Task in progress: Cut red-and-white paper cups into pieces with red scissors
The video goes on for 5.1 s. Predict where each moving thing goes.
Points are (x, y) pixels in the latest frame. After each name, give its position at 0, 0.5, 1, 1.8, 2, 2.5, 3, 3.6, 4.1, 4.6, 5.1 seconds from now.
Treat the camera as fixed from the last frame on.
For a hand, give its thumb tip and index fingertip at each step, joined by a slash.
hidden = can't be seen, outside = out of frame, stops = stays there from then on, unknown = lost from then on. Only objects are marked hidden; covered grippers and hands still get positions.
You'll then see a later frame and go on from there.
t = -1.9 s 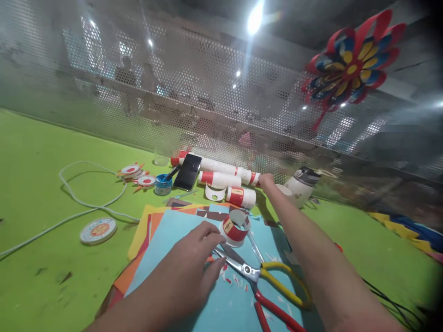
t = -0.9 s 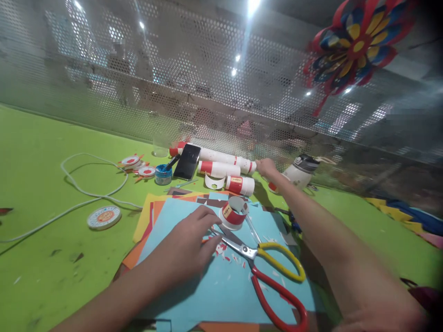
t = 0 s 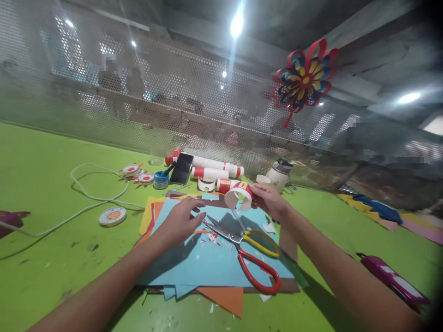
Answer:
red-and-white paper cup with no bottom: (240, 196) (251, 191) (253, 190) stops
short stack of red-and-white paper cups: (226, 186) (226, 186) (229, 187) (229, 207) (228, 209) (234, 209) (231, 207) (241, 181) (239, 189) stops
red-and-white paper cup: (224, 186) (224, 186) (224, 186) (218, 205) (218, 208) (220, 207) (219, 204) (187, 187) (200, 185) (209, 197) (211, 200)
left hand: (205, 212)/(207, 207) (198, 205)/(200, 202) (198, 205)/(201, 203) (220, 216)/(212, 187) (216, 213)/(212, 196) (215, 210)/(215, 198) (212, 202)/(210, 191) (177, 182)/(182, 182) (193, 185)/(195, 183) (206, 205)/(198, 188) (205, 200)/(201, 177)
right hand: (243, 195)/(241, 193) (251, 184)/(252, 181) (231, 184)/(230, 180) (235, 224)/(225, 195) (234, 223)/(224, 197) (237, 225)/(227, 199) (233, 222)/(225, 193) (240, 181)/(239, 176) (235, 182)/(233, 175) (271, 276)/(251, 250) (257, 253)/(249, 238)

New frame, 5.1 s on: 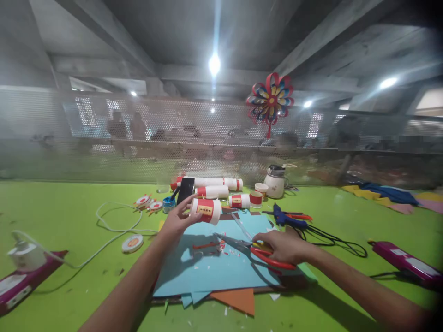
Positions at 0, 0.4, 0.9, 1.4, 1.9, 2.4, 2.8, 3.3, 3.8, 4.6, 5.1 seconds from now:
red-and-yellow handled scissors: (251, 247) (252, 220) (251, 217) (266, 223) (261, 216) (259, 216) (261, 221) (263, 219) (265, 220) (251, 248) (249, 251)
red-and-white paper cup: (206, 211) (201, 205) (230, 232) (238, 226) (240, 235) (236, 238) (235, 236) (237, 229) (235, 229) (185, 203) (202, 211)
left hand: (203, 213)/(199, 196) (199, 210)/(192, 190) (218, 242)/(223, 216) (226, 229)/(224, 216) (235, 246)/(229, 220) (236, 245)/(228, 225) (238, 239)/(229, 227) (229, 243)/(236, 222) (238, 234)/(228, 211) (184, 197)/(183, 192) (201, 206)/(201, 199)
right hand: (262, 257)/(254, 244) (273, 247)/(259, 236) (247, 222)/(245, 219) (252, 231)/(254, 216) (250, 222)/(248, 216) (250, 226)/(247, 218) (249, 232)/(249, 219) (251, 229)/(250, 217) (251, 231)/(252, 219) (250, 256)/(243, 250) (248, 255)/(239, 264)

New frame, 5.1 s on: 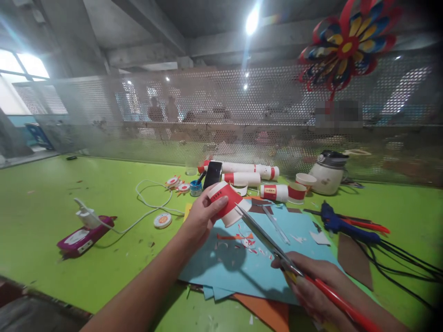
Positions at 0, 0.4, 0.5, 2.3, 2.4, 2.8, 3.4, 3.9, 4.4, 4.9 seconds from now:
red-and-white paper cup: (228, 203) (229, 204) (229, 205) (236, 210) (237, 210) (239, 212) (242, 215) (242, 215) (240, 213) (239, 212)
left hand: (227, 198)/(227, 189) (229, 199)/(228, 189) (229, 199)/(228, 189) (234, 206)/(230, 186) (234, 207)/(231, 186) (236, 208)/(234, 187) (238, 211)/(235, 189) (240, 211)/(236, 190) (236, 208)/(233, 189) (237, 207)/(235, 190)
right hand: (289, 275)/(272, 275) (289, 272)/(276, 282) (292, 273)/(282, 287) (293, 273)/(274, 283) (292, 273)/(275, 284) (291, 273)/(285, 296) (289, 274)/(276, 286) (290, 273)/(272, 284) stops

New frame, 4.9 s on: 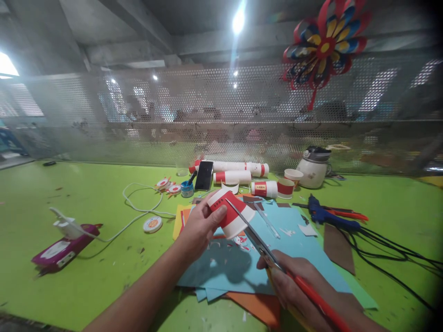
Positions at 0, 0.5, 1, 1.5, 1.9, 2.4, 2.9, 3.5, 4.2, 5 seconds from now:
red-and-yellow handled scissors: (269, 257) (272, 258) (281, 260) (290, 241) (275, 246) (272, 249) (273, 246) (275, 243) (277, 244) (279, 245)
red-and-white paper cup: (229, 211) (230, 213) (225, 229) (215, 203) (224, 201) (222, 199) (228, 203) (232, 204) (233, 200) (235, 200)
left hand: (226, 206)/(224, 188) (225, 208)/(225, 189) (220, 230)/(226, 210) (215, 206)/(213, 191) (225, 213)/(223, 196) (222, 209)/(218, 194) (226, 215)/(220, 189) (233, 218)/(222, 194) (232, 211)/(223, 193) (232, 213)/(226, 191)
right hand: (273, 267)/(264, 278) (276, 271)/(278, 292) (284, 274)/(272, 273) (291, 252)/(281, 248) (267, 263)/(268, 245) (265, 266)/(266, 246) (267, 264)/(266, 245) (286, 253)/(269, 238) (284, 252)/(267, 235) (287, 250)/(269, 234)

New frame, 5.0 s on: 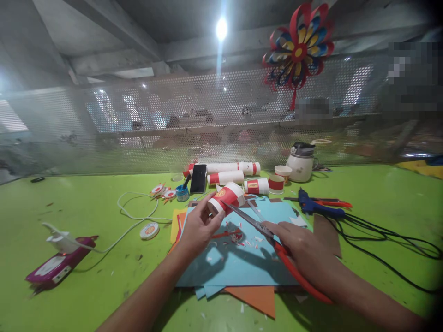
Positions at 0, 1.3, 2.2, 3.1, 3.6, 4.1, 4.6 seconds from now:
left hand: (224, 211)/(218, 191) (224, 214)/(221, 194) (223, 211)/(219, 195) (223, 211)/(221, 196) (222, 210)/(226, 201) stops
right hand: (277, 241)/(261, 228) (272, 246)/(260, 239) (265, 249)/(253, 244) (268, 248)/(262, 259) (271, 248)/(257, 249) (270, 246)/(263, 257) (270, 246)/(255, 249)

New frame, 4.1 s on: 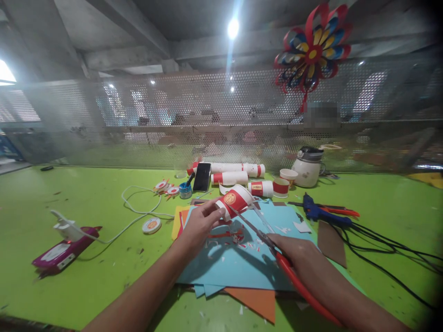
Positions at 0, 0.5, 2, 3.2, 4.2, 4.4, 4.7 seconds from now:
right hand: (274, 250)/(266, 260) (274, 250)/(258, 251) (275, 251)/(260, 253) (273, 251)/(259, 253) (269, 250)/(259, 259) (265, 251)/(253, 253) (271, 252)/(259, 260)

